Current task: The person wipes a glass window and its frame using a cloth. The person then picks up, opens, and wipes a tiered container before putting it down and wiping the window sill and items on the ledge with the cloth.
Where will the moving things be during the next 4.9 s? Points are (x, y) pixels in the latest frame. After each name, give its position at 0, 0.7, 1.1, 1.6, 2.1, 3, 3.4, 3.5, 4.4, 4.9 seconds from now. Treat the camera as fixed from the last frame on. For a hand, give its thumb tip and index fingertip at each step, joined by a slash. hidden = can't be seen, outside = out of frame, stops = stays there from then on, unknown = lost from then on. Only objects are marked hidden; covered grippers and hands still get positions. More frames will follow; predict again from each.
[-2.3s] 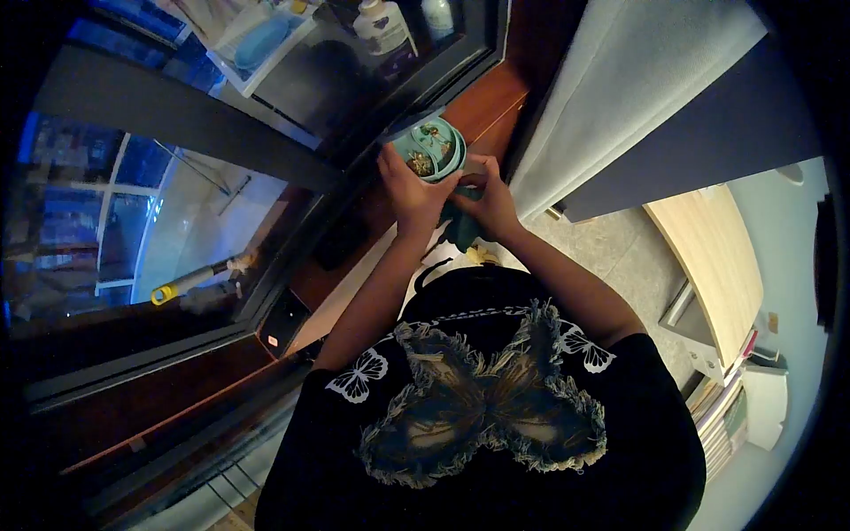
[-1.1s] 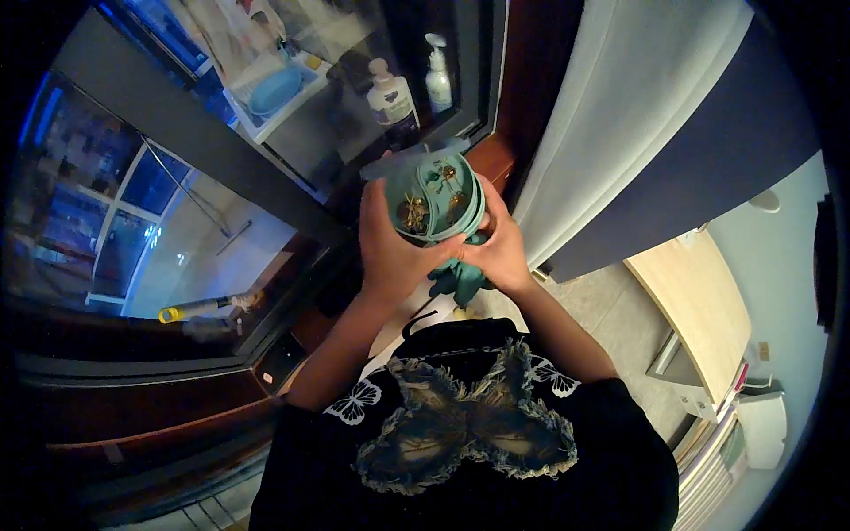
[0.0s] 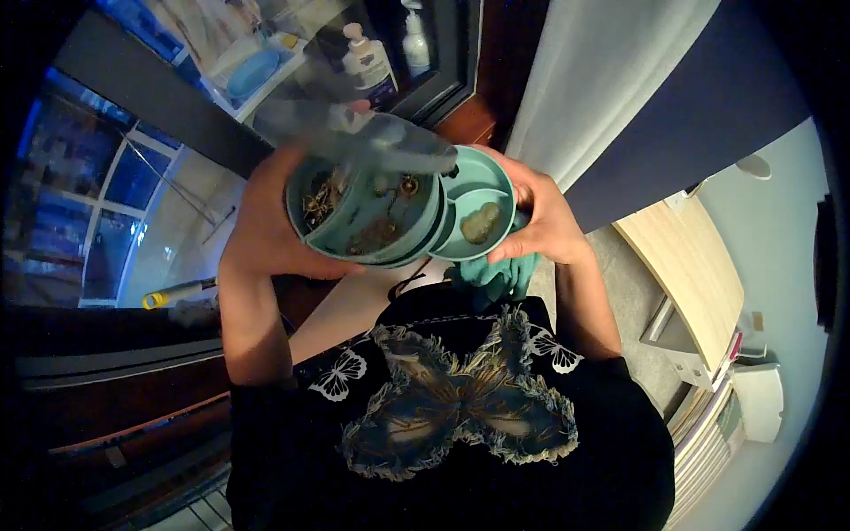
round teal tiered jewelry container: (388, 206) (389, 224) (394, 209) (413, 165) (403, 170) (403, 174) (414, 168) (415, 168) (407, 170) (405, 170)
green cleaning cloth: (494, 273) (519, 281) (504, 275) (442, 238) (434, 232) (432, 235) (435, 232) (436, 232) (436, 234) (448, 227)
left hand: (361, 272)/(353, 126) (376, 284)/(371, 160) (380, 270)/(369, 146) (434, 201)/(389, 139) (418, 201)/(373, 151) (419, 199)/(356, 138) (404, 185)/(405, 159) (401, 184)/(405, 163) (408, 203)/(367, 160) (425, 196)/(366, 154)
right hand: (484, 264)/(469, 151) (503, 282)/(474, 167) (489, 270)/(473, 164) (423, 217)/(451, 156) (414, 209)/(426, 162) (416, 213)/(435, 160) (417, 215)/(435, 158) (418, 215)/(435, 158) (420, 216)/(434, 160) (446, 157)/(429, 180)

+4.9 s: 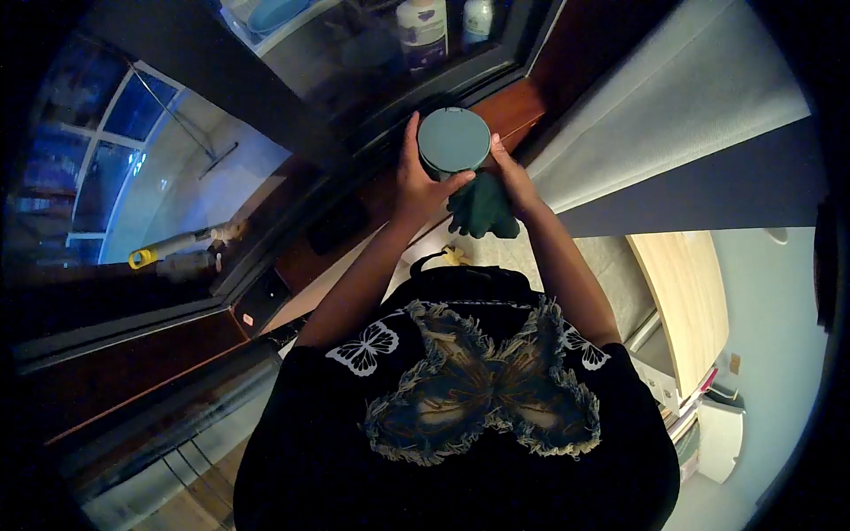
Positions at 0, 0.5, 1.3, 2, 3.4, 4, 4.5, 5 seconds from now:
round teal tiered jewelry container: (453, 142) (452, 143) (437, 172) (378, 225) (316, 275) (299, 296) (384, 236) (512, 155)
green cleaning cloth: (482, 208) (479, 207) (487, 234) (575, 23) (519, 105) (497, 121) (478, 266) (532, 227)
left hand: (473, 176)/(416, 117) (434, 150)/(414, 127) (402, 167)/(437, 150) (347, 204)/(390, 177) (295, 259)/(324, 220) (278, 283)/(309, 250) (344, 227)/(388, 208) (472, 127)/(512, 130)
right hand: (497, 138)/(470, 155) (499, 136)/(463, 159) (475, 166)/(456, 166) (572, 67)/(580, 20) (509, 138)/(512, 114) (489, 147)/(489, 124) (464, 246)/(467, 187) (508, 211)/(523, 160)

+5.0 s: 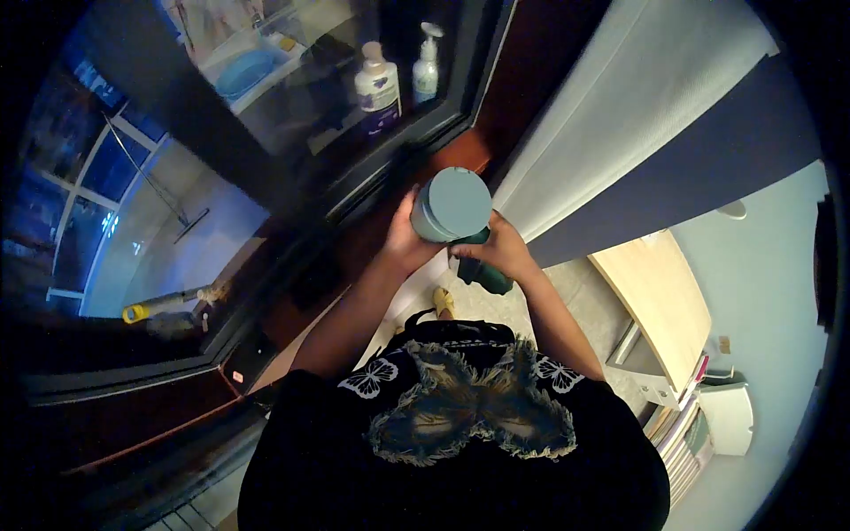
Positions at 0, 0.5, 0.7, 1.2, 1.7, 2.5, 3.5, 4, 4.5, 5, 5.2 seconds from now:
round teal tiered jewelry container: (453, 206) (484, 148) (485, 138) (485, 130) (482, 134) (494, 134) stops
green cleaning cloth: (481, 267) (496, 217) (491, 206) (492, 203) (486, 203) (494, 205) (448, 260) (453, 200) (479, 206) (508, 240) (490, 252)
left hand: (417, 185)/(452, 182) (440, 153)/(450, 159) (446, 157)/(449, 159) (464, 171)/(456, 156) (595, 288)/(631, 262) (350, 393)/(411, 396) (436, 233)/(437, 227) (467, 166)/(460, 153) (493, 165)/(490, 149) (469, 173)/(497, 183) (486, 227)/(485, 220)
right hand: (457, 256)/(466, 207) (472, 192)/(490, 173) (475, 182)/(494, 168) (477, 183)/(505, 154) (473, 177)/(504, 151) (483, 189)/(518, 155) (502, 223)/(452, 215) (475, 267)/(468, 227) (499, 239)/(493, 223) (550, 201)/(542, 193) (537, 225)/(550, 216)

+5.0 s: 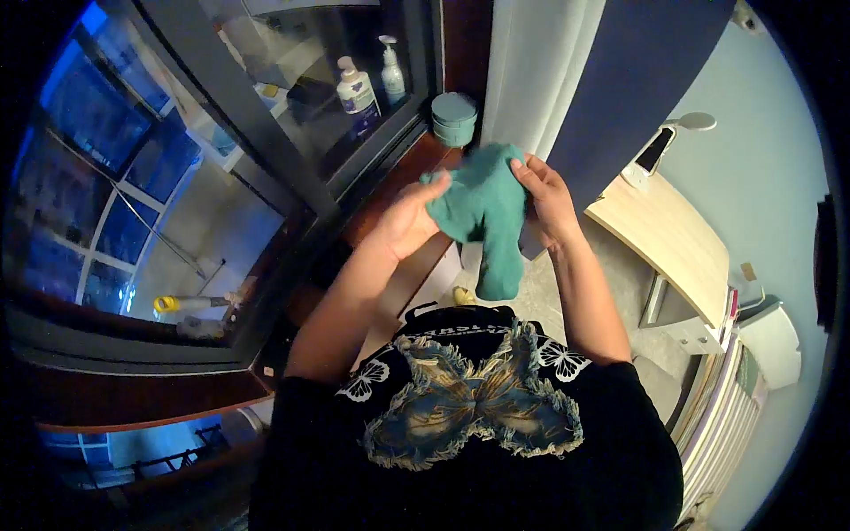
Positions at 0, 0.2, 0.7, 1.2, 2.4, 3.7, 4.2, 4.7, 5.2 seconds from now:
green cleaning cloth: (483, 210) (474, 228) (480, 286) (488, 152) hidden outside hidden hidden hidden
left hand: (427, 157)/(461, 161) (461, 204)/(461, 199) (464, 279)/(468, 255) (485, 199)/(472, 192) (401, 144)/(402, 124) (365, 271)/(362, 259) (297, 292)/(294, 275) (206, 253)/(190, 230) (217, 237)/(211, 211)
right hand: (512, 162)/(505, 159) (512, 191)/(525, 181) (495, 272)/(486, 252) (521, 186)/(511, 177) unknown

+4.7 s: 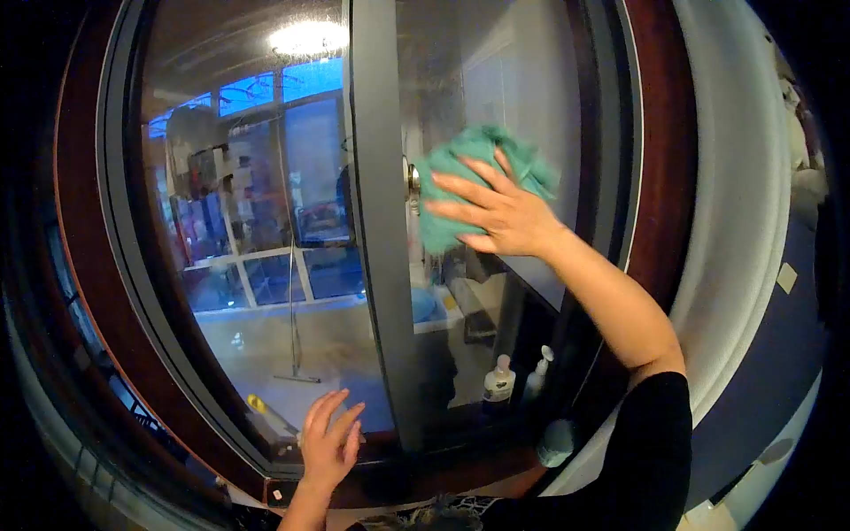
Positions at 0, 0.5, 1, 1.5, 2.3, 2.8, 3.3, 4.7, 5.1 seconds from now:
green cleaning cloth: (483, 183) (467, 48) outside (476, 224) (370, 80) (331, 74) (333, 8) (357, 272) (402, 428)
left hand: (355, 425)/(359, 409) (372, 429)/(382, 417) (351, 471)/(356, 461) (325, 462)/(327, 448) (209, 424)/(212, 405) (81, 227)/(51, 209) (80, 223)/(70, 213) (79, 221)/(69, 206) (83, 213)/(69, 206)
right hand: (467, 221)/(441, 184) (425, 63)/(429, 16) outside (453, 259)/(440, 216) (377, 113)/(359, 60) (335, 96)/(314, 51) (338, 41)/(329, 1) (370, 302)/(356, 266) (402, 440)/(395, 434)

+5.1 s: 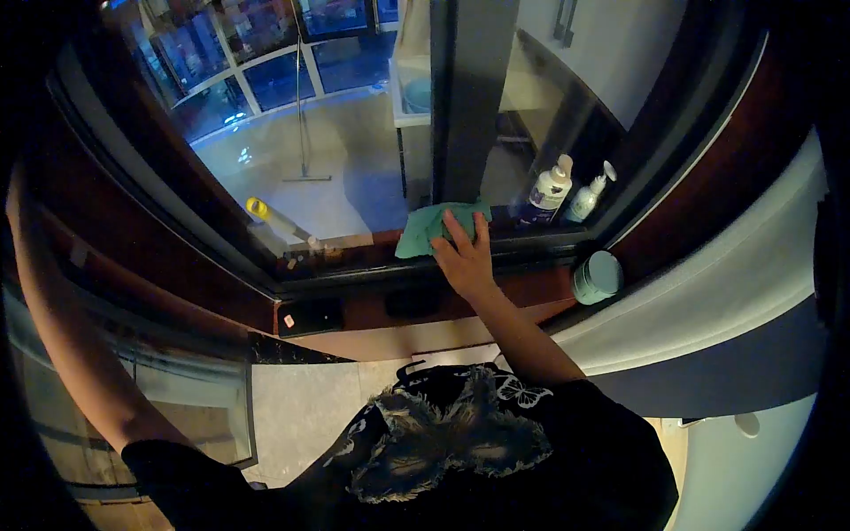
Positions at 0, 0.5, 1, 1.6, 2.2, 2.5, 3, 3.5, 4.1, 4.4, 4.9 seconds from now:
green cleaning cloth: (438, 227) (477, 53) (463, 15) outside hidden hidden hidden hidden hidden hidden (84, 67)
right hand: (436, 242)/(430, 234) (449, 104)/(479, 41) (450, 60)/outside outside unknown

